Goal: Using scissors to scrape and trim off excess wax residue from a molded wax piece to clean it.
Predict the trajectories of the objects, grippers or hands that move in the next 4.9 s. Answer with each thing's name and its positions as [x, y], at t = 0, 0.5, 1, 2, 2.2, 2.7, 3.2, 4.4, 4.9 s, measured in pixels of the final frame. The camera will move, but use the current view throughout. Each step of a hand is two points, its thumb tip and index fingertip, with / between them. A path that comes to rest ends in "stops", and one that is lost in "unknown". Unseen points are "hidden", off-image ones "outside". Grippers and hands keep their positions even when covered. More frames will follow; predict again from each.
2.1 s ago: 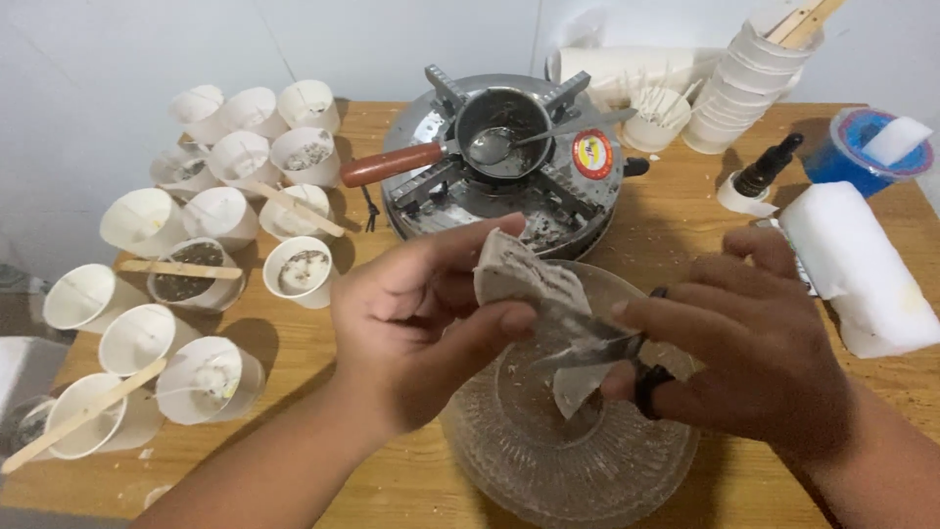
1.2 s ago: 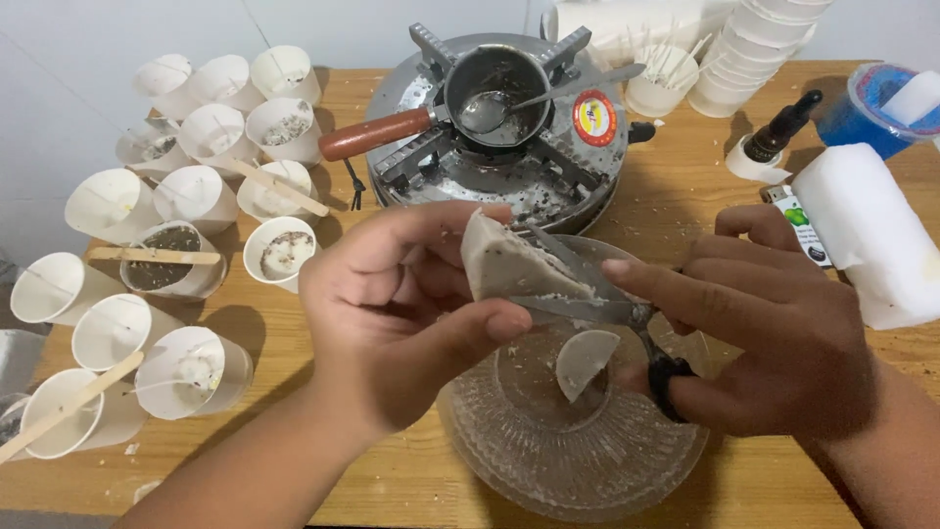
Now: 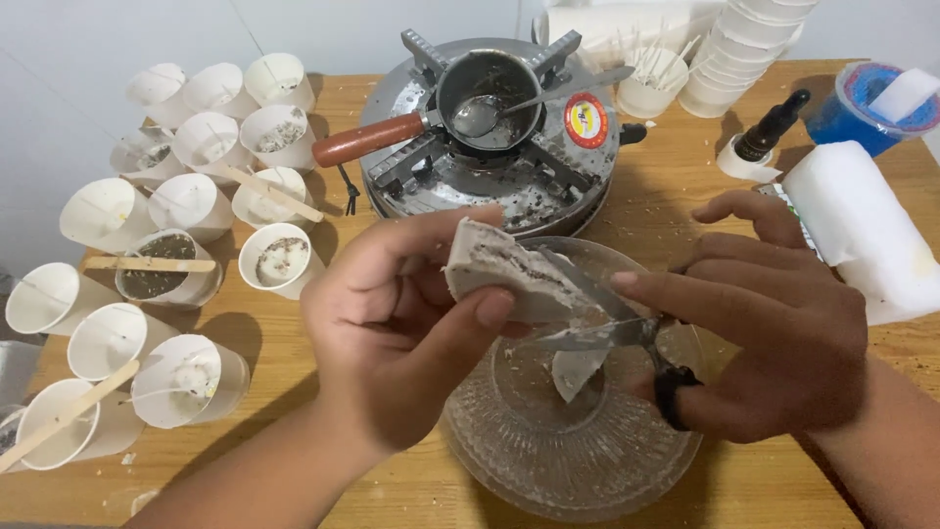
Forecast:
half-round molded wax piece: [511, 275] [517, 286] [523, 267] [532, 277] [530, 272] [542, 290] stops
black-handled scissors: [634, 331] [635, 331] [629, 314] [622, 319] [617, 312] [625, 320] [623, 323] [615, 306] [617, 302]
left hand: [505, 305]/[488, 225] [516, 320]/[497, 234] [510, 302]/[494, 206] [534, 334]/[525, 232] [533, 326]/[526, 231] [542, 351]/[535, 231] [545, 359]/[532, 233] [551, 339]/[531, 223] [547, 337]/[531, 225]
right hand: [625, 353]/[623, 284] [631, 385]/[621, 308] [616, 349]/[612, 280] [613, 361]/[608, 294] [634, 343]/[602, 283] [612, 361]/[606, 284] [615, 361]/[599, 285] [610, 339]/[599, 271] [615, 336]/[602, 275]

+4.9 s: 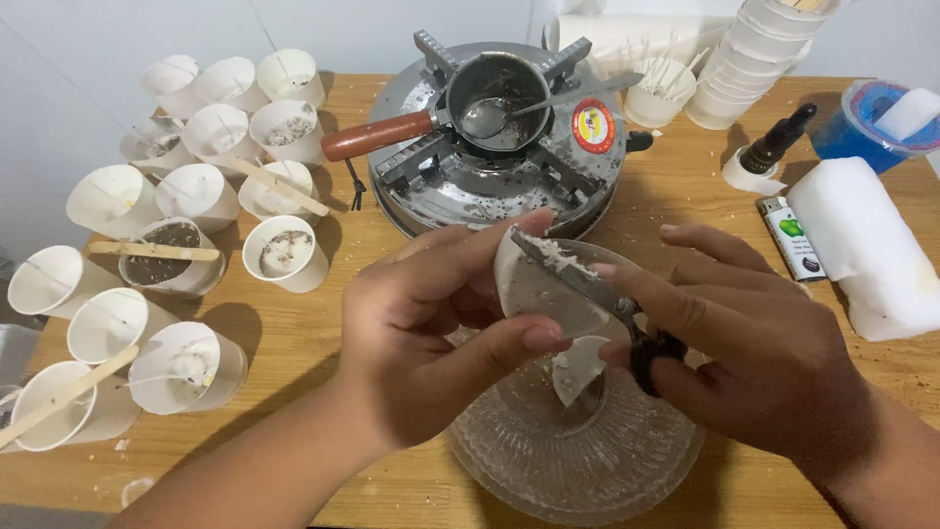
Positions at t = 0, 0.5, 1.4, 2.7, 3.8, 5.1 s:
black-handled scissors: [620, 306] [620, 307] [623, 302] [628, 319] [622, 310] [627, 325]
right hand: [616, 339]/[606, 277] [605, 335]/[604, 266] [633, 313]/[609, 261] [627, 329]/[613, 273] [614, 345]/[613, 276] [623, 354]/[616, 280]

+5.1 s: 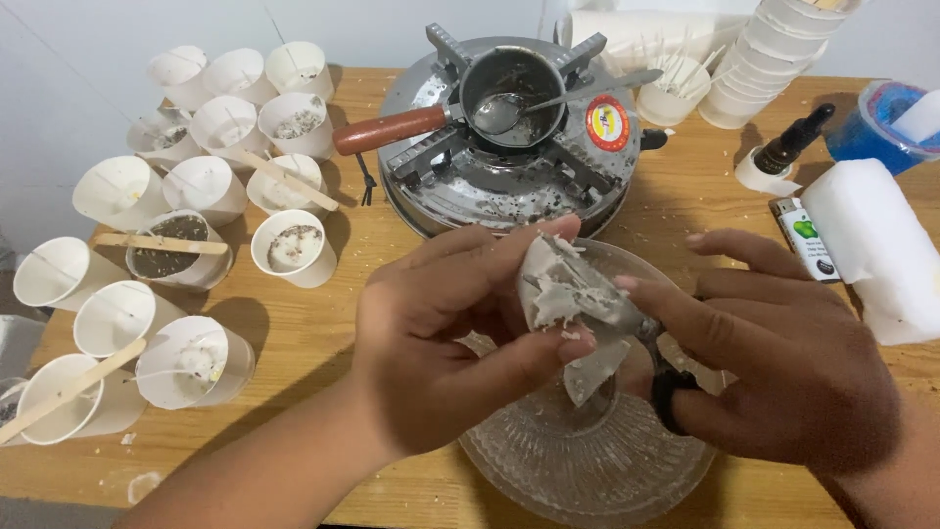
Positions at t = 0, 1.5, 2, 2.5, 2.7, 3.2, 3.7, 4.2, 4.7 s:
half-round molded wax piece: [570, 289] [569, 289] [569, 291] [561, 282] [554, 265] [557, 261] [564, 246] [566, 274] [557, 255]
black-handled scissors: [642, 326] [641, 322] [644, 320] [676, 292] [657, 316] [656, 348] [696, 328] [679, 299] [657, 291]
left hand: [585, 345]/[564, 224] [582, 344]/[563, 225] [576, 344]/[562, 228] [559, 318]/[570, 246] [540, 297]/[559, 230] [546, 297]/[539, 207] [545, 279]/[550, 207] [550, 292]/[565, 226] [555, 309]/[543, 206]
right hand: [636, 356]/[631, 281] [634, 341]/[629, 276] [641, 338]/[632, 283] [676, 275]/[678, 234] [664, 308]/[654, 255] [658, 354]/[649, 300] [678, 360]/[670, 279] [658, 322]/[669, 268] [646, 338]/[656, 276]

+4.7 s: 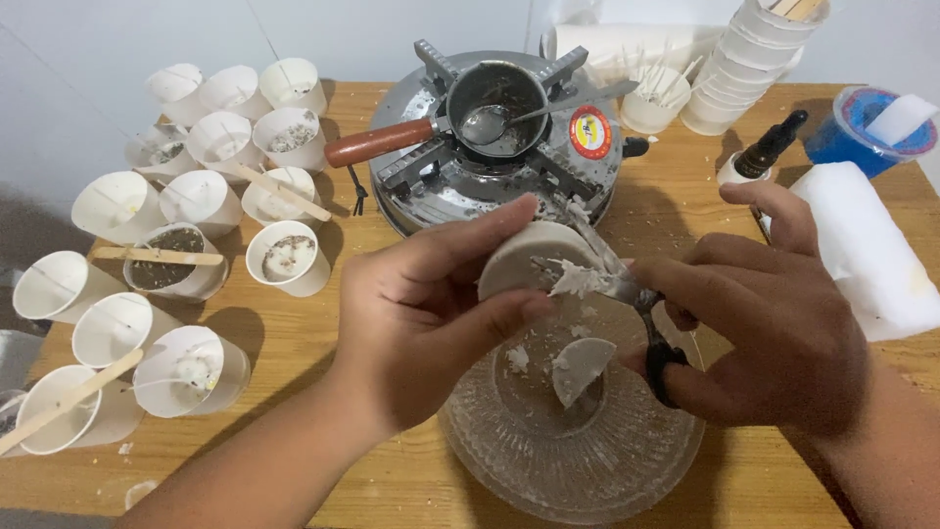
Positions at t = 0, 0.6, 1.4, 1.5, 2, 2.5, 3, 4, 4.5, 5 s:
half-round molded wax piece: [538, 260] [525, 256] [507, 246] [509, 249] [542, 302] [538, 313] [537, 312] [531, 302] [534, 288] [536, 293]
black-handled scissors: [637, 294] [630, 293] [625, 291] [625, 294] [637, 337] [635, 344] [637, 346] [624, 345] [621, 334] [621, 336]
left hand: [537, 311]/[524, 214] [534, 314]/[507, 211] [521, 299]/[488, 193] [523, 300]/[491, 203] [556, 354]/[533, 256] [568, 364]/[529, 263] [567, 363]/[529, 255] [545, 357]/[470, 293] [542, 331]/[480, 272] [546, 338]/[487, 279]
right hand: [629, 339]/[635, 279] [624, 320]/[624, 257] [619, 328]/[620, 265] [636, 325]/[617, 283] [621, 345]/[634, 324] [620, 349]/[668, 366] [618, 354]/[639, 344] [601, 365]/[652, 372] [591, 376]/[620, 365] [597, 365]/[618, 367]

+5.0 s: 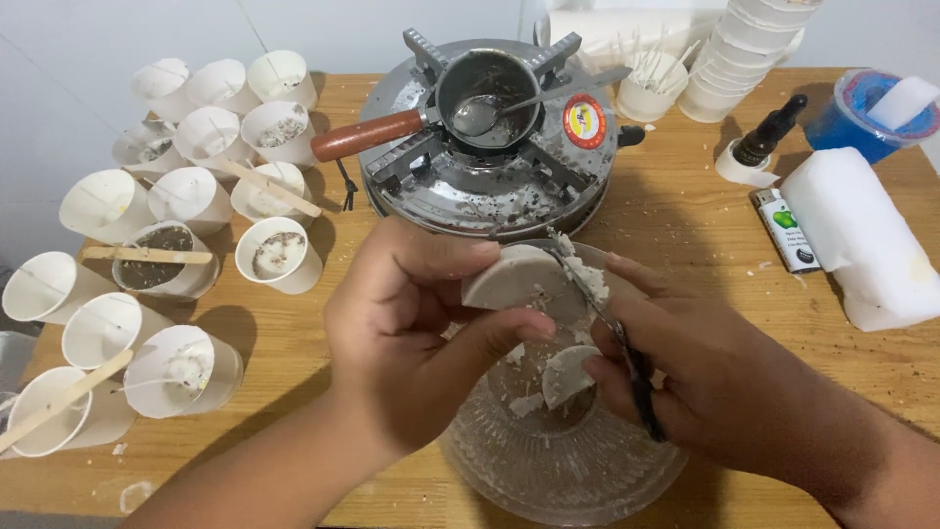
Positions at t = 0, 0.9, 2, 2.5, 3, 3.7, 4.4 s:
half-round molded wax piece: [524, 287] [515, 274] [523, 284] [534, 283] [540, 279] [537, 269] [544, 281]
left hand: [536, 332]/[473, 273] [525, 316]/[478, 255] [535, 329]/[477, 266] [533, 326]/[491, 254] [538, 310]/[522, 238] [537, 300]/[525, 197] [552, 334]/[530, 215]
right hand: [590, 358]/[612, 361] [593, 360]/[604, 349] [592, 367]/[607, 354] [586, 374]/[620, 370] [590, 358]/[592, 333] [582, 367]/[633, 363] [592, 352]/[619, 333]

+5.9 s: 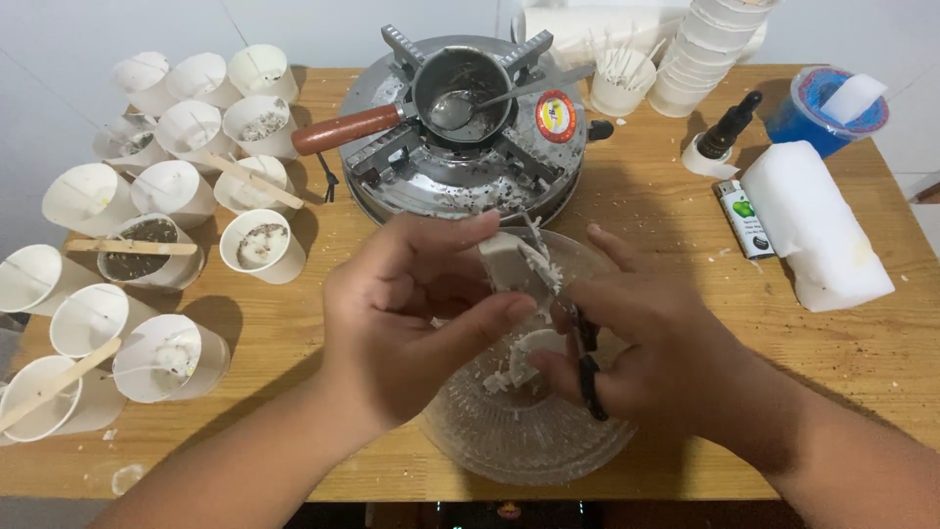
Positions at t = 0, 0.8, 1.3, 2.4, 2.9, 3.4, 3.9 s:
left hand: [522, 314]/[490, 238] [515, 302]/[486, 213] [515, 304]/[482, 208] [517, 301]/[490, 206] [505, 290]/[481, 199] [511, 287]/[487, 203] [516, 291]/[499, 205]
right hand: [539, 354]/[566, 340] [540, 343]/[578, 342] [546, 336]/[575, 337] [548, 337]/[587, 341] [547, 341]/[579, 335] [550, 327]/[582, 331] [551, 329]/[582, 337]

